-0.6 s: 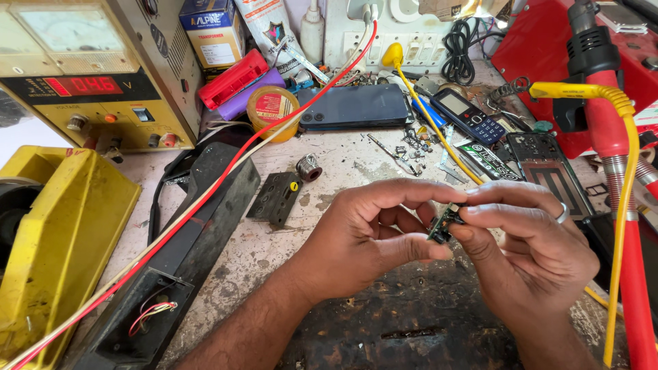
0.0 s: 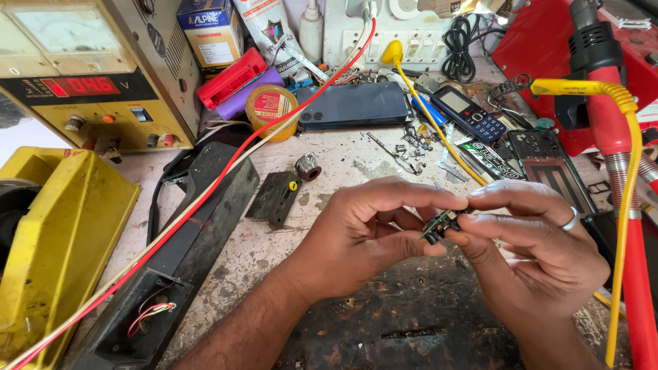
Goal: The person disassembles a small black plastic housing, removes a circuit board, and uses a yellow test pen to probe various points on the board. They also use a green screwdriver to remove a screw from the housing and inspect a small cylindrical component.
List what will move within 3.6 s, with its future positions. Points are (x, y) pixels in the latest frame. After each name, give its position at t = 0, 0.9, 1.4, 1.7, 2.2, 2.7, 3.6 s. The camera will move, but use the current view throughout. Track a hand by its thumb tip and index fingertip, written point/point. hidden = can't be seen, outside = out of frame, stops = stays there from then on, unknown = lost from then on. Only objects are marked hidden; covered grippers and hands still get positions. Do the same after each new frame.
small green circuit board: (441, 225) (439, 219) (440, 216) (440, 215) (443, 199) (416, 201) (416, 218)
green screwdriver: hidden (493, 244) (496, 245) (495, 246) (496, 239) (478, 238) hidden
left hand: (430, 244)/(453, 199) (433, 249)/(451, 196) (427, 240)/(451, 198) (428, 241)/(452, 198) (442, 233)/(452, 179) (419, 204)/(435, 171) (415, 204)/(439, 177)
right hand: (452, 235)/(471, 215) (451, 230)/(468, 210) (450, 232)/(468, 213) (449, 233)/(465, 211) (456, 229)/(470, 205) (439, 230)/(449, 206) (428, 243)/(441, 218)

